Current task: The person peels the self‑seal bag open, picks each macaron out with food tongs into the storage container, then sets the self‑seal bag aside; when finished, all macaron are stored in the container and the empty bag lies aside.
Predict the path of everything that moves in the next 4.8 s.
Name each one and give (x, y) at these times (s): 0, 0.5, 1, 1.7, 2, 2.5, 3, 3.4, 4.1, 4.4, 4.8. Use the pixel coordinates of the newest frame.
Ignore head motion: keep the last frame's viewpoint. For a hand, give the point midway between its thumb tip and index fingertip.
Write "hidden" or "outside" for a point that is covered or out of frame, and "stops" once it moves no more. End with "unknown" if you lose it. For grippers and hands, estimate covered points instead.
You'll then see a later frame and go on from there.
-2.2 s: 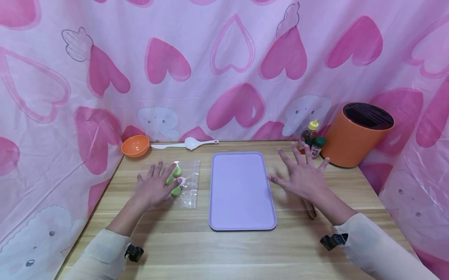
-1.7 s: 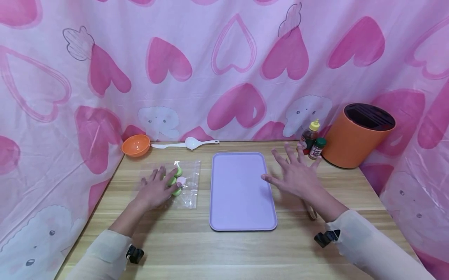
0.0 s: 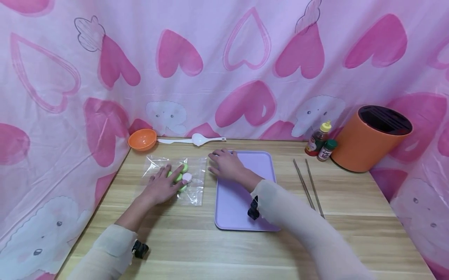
right hand: (208, 162) (201, 160) (202, 159) (209, 160) (207, 161) (202, 171) (204, 174) (201, 179) (203, 187) (206, 189) (207, 193)

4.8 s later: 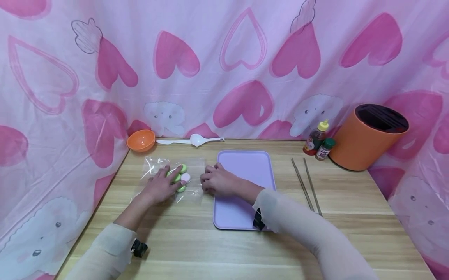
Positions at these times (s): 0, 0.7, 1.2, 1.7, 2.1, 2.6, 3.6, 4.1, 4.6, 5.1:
left hand: (183, 173) (181, 173) (170, 174) (163, 178) stops
right hand: (205, 193) (206, 199) (207, 200) (206, 199) (206, 198) (204, 187) (198, 185) (202, 183) (216, 178) (236, 174)

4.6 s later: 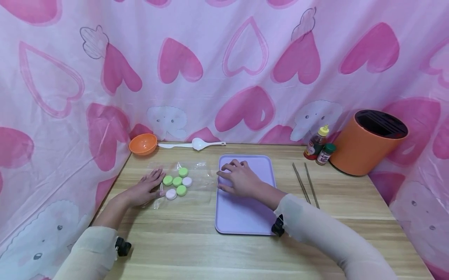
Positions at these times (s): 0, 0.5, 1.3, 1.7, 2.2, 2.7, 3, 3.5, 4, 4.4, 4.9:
metal food tongs: (307, 192) (307, 192) (307, 192) (307, 192) (307, 192) (312, 195) (311, 195) (310, 193) (311, 193) (307, 189) (292, 177)
right hand: (217, 181) (237, 178) (271, 176) (288, 178) (301, 184) (308, 190) (309, 193) (308, 193) (308, 195) (304, 189) (285, 174)

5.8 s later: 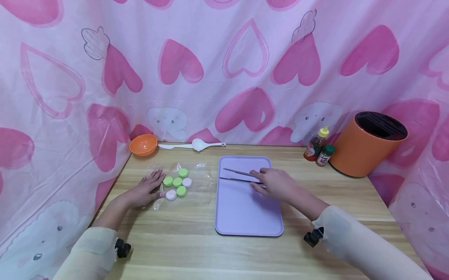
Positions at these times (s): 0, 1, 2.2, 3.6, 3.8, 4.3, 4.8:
metal food tongs: (257, 180) (224, 184) (236, 179) (261, 173) (261, 173) (257, 171) (243, 177)
pink macaron: (187, 182) (187, 182) (200, 176) (227, 165) stops
right hand: (251, 182) (221, 188) (230, 182) (254, 174) (254, 174) (252, 174) (238, 180)

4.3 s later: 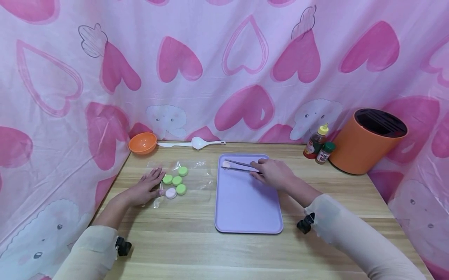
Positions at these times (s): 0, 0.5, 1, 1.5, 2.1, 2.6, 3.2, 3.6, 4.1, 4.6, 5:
metal food tongs: (257, 169) (243, 176) (228, 177) (218, 175) (216, 174) (216, 174) (224, 175) (232, 172) (242, 171) (257, 170) (266, 169)
green macaron: (182, 171) (182, 171) (182, 171) (182, 171) (182, 170) (183, 170) (191, 170) (198, 168) (209, 166) (223, 165) (233, 162)
right hand: (251, 172) (238, 178) (223, 180) (213, 177) (210, 177) (210, 178) (218, 177) (226, 175) (238, 174) (253, 173) (261, 172)

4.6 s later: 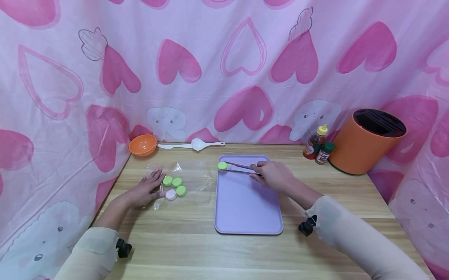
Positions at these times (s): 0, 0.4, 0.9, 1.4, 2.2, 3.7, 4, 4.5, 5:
metal food tongs: (257, 171) (266, 169) (269, 171) (270, 172) (265, 170) (219, 189) (215, 188) (214, 188) (221, 185)
green macaron: (222, 166) (232, 162) (236, 164) stops
right hand: (252, 174) (261, 172) (265, 173) (265, 174) (261, 173) (216, 192) (214, 192) (212, 192) (218, 188)

